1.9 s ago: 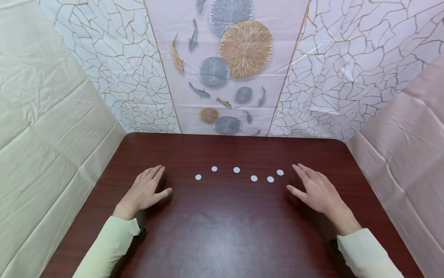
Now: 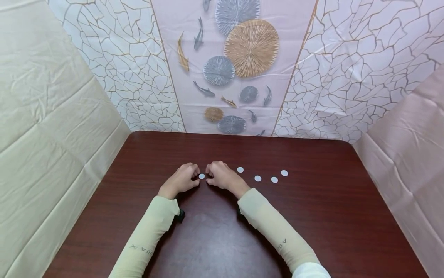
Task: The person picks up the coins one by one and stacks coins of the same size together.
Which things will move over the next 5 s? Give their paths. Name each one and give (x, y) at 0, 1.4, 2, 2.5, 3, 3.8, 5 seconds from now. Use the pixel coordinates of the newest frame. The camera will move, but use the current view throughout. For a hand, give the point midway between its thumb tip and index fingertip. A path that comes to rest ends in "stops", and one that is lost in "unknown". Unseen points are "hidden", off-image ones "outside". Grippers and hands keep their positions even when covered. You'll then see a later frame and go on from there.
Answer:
small silver coin: (202, 176) (203, 181) (207, 192) stops
left hand: (204, 177) (206, 182) (210, 193) stops
right hand: (212, 177) (211, 184) (215, 193) (223, 173) (221, 167) (221, 169) (222, 171)

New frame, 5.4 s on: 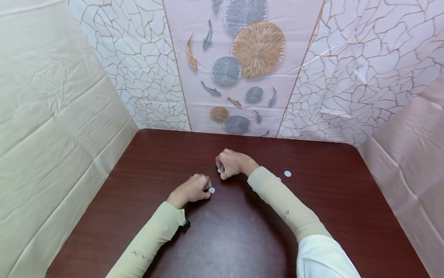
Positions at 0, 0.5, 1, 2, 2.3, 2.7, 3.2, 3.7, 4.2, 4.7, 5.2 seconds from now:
small silver coin: (221, 170) (220, 174) (216, 182) (213, 189) stops
right hand: (226, 172) (226, 175) (222, 182) (219, 190) (219, 190) (219, 190) (220, 191) (220, 191) (222, 190) (244, 181) (270, 173)

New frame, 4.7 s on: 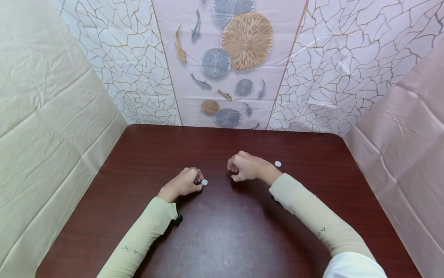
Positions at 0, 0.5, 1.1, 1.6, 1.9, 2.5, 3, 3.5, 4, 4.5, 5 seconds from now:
silver coin: (268, 170) (268, 170) (268, 170) (267, 170) (267, 170) (267, 170) (272, 174) (280, 181) (287, 189) (288, 192) (288, 189)
right hand: (236, 173) (261, 164) (272, 169) (272, 170) (272, 171) (273, 172) (277, 175) (286, 181) (292, 189) (292, 192) (292, 189)

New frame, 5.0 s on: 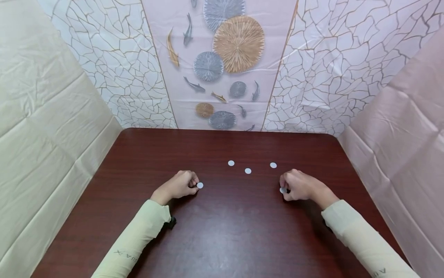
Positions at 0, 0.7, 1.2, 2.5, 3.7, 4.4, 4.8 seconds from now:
silver coin: (248, 171) (248, 171) (248, 171) (248, 171) (252, 172) (261, 174) (270, 179)
left hand: (202, 186) (210, 174) (232, 166) (252, 169) (254, 173) (264, 175) (272, 181)

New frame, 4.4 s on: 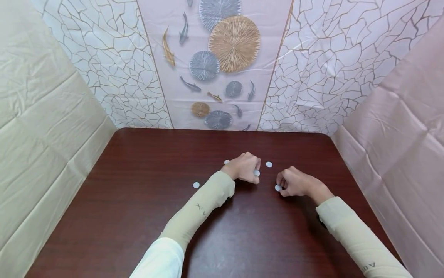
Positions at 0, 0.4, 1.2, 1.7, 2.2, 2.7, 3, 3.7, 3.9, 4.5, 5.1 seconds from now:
silver coin: (257, 173) (266, 178) (277, 186) stops
left hand: (260, 174) (268, 180) (279, 188) (279, 188) (279, 187) (279, 186) (278, 186) (278, 185) (279, 185) (259, 168) (233, 160)

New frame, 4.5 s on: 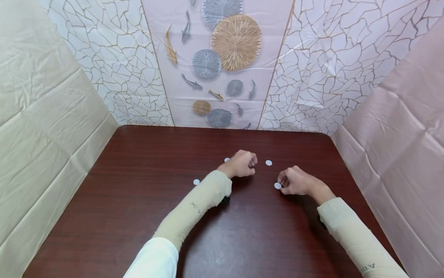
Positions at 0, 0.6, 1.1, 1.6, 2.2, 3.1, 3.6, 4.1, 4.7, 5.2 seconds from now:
silver coin: (227, 160) (227, 160) (227, 160) (227, 161) (229, 162) (232, 168) (232, 179) (234, 183) stops
left hand: (259, 166) (233, 158) (232, 161) (232, 161) (231, 163) (233, 169) (233, 179) (235, 183) stops
right hand: (284, 186) (284, 186) (284, 187) (284, 186) (284, 187) (283, 186) (283, 186) (283, 187) (283, 181) (277, 164)

